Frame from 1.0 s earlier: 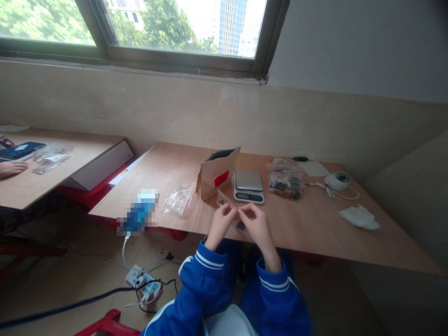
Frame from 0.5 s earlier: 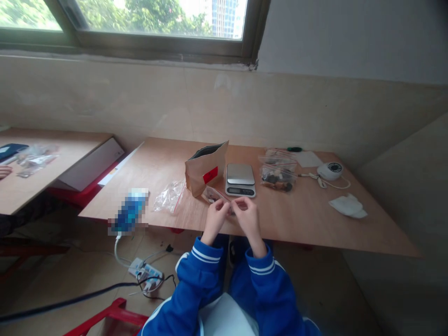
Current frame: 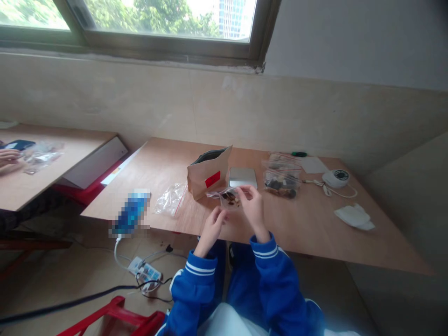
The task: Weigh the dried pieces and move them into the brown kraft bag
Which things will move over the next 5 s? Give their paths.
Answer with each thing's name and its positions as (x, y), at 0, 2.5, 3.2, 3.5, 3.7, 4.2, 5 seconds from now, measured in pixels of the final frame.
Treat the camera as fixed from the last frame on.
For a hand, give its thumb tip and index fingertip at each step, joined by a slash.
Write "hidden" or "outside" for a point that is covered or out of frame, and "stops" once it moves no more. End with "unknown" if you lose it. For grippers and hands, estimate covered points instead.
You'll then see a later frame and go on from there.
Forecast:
clear zip bag: (225, 199) (211, 201) (208, 202) (209, 201) (208, 201) (209, 200) (205, 202)
brown dried pieces: hidden hidden (217, 183) (218, 152) (209, 156) (213, 148) hidden
left hand: (227, 211)/(227, 214) (219, 204)/(213, 195) (215, 205)/(213, 197) stops
right hand: (238, 187)/(238, 189) (224, 201)/(214, 198) (225, 185)/(215, 181) (219, 157)/(216, 148) (212, 159)/(208, 151) (212, 149)/(210, 141) (223, 190)/(213, 193)

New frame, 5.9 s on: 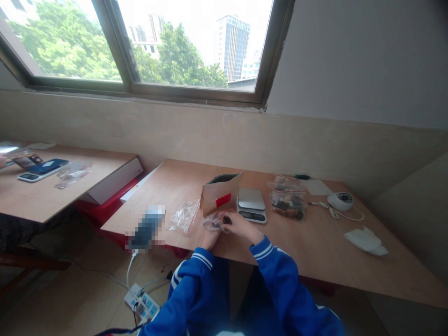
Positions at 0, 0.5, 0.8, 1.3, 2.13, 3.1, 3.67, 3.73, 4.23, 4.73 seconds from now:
clear zip bag: (214, 222) (214, 223) (214, 222) (219, 217) (219, 216) (225, 217) (228, 216) stops
brown dried pieces: (226, 220) (224, 223) (225, 218) (234, 166) (222, 177) hidden hidden hidden hidden hidden
dark dried pieces: hidden hidden hidden hidden hidden hidden (239, 175) (234, 169) (228, 179) hidden
right hand: (223, 226)/(217, 218) (219, 228)/(213, 222) (228, 223)/(219, 216) (234, 174)/(229, 164) (230, 181)/(218, 181) unknown

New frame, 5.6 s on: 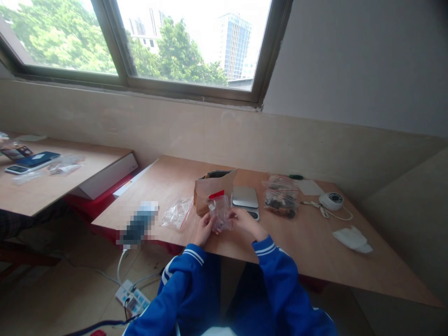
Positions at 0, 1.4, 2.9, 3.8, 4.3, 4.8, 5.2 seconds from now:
clear zip bag: (220, 213) (220, 213) (220, 224) (221, 225) (219, 224) (215, 226) (197, 222)
right hand: (231, 218)/(227, 219) (231, 210)/(224, 210) (218, 218)/(215, 215) (222, 173)/(218, 175) (223, 219)/(228, 210) (221, 225)/(222, 225) (223, 217)/(225, 208)

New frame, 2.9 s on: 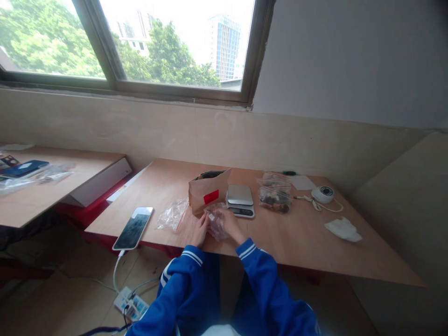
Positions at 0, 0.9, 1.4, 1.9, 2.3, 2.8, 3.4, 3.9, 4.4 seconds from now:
clear zip bag: (216, 223) (218, 223) (215, 223) (211, 226) (193, 223) (177, 204) (175, 209) stops
right hand: (214, 217)/(211, 214) (214, 173)/(211, 174) (218, 218)/(223, 208) (216, 223)/(218, 224) (218, 215)/(220, 207) (205, 182)/(205, 179) (205, 182)/(203, 175) (222, 180)/(221, 172) (276, 194)/(277, 190)

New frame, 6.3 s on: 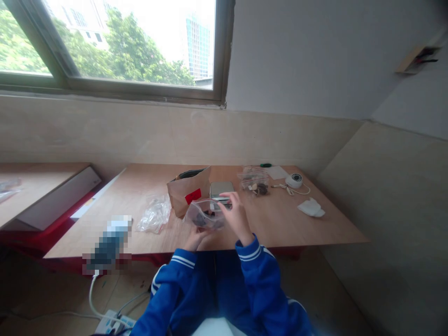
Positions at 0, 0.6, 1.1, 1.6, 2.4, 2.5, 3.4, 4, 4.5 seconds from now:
dark dried pieces: hidden hidden (207, 215) (205, 170) hidden hidden hidden hidden hidden
brown dried pieces: hidden hidden hidden hidden hidden hidden hidden (221, 182) (187, 173)
left hand: (215, 229)/(210, 214) (208, 222)/(202, 212) unknown
right hand: (219, 203)/(219, 201) (202, 228)/(198, 211) (203, 221)/(196, 217) (203, 174)/(197, 169) (200, 182)/(186, 174) (210, 190)/(199, 192) (214, 215)/(206, 211) (219, 187)/(216, 177) (194, 173)/(182, 171)

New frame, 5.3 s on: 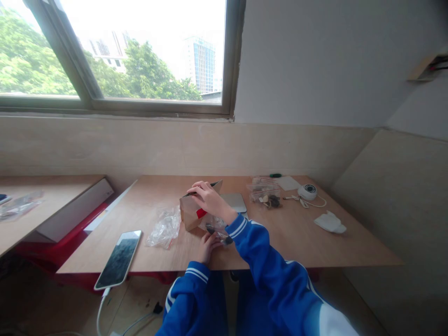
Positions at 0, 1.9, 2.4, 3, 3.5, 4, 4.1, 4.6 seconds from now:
dark dried pieces: hidden hidden hidden (221, 224) (221, 229) (206, 183) (204, 185) hidden
left hand: (216, 232)/(216, 232) (222, 239)/(216, 230) (221, 238)/(216, 230) (221, 238)/(216, 226) (218, 233)/(218, 230) (218, 231)/(218, 232) (217, 231)/(217, 232) (214, 230)/(216, 231)
right hand: (192, 196)/(185, 194) (227, 193)/(228, 184) (206, 191)/(201, 194) (224, 226)/(219, 217) (223, 231)/(218, 228) (213, 181)/(208, 180) (209, 184)/(203, 179) (226, 237)/(229, 228)

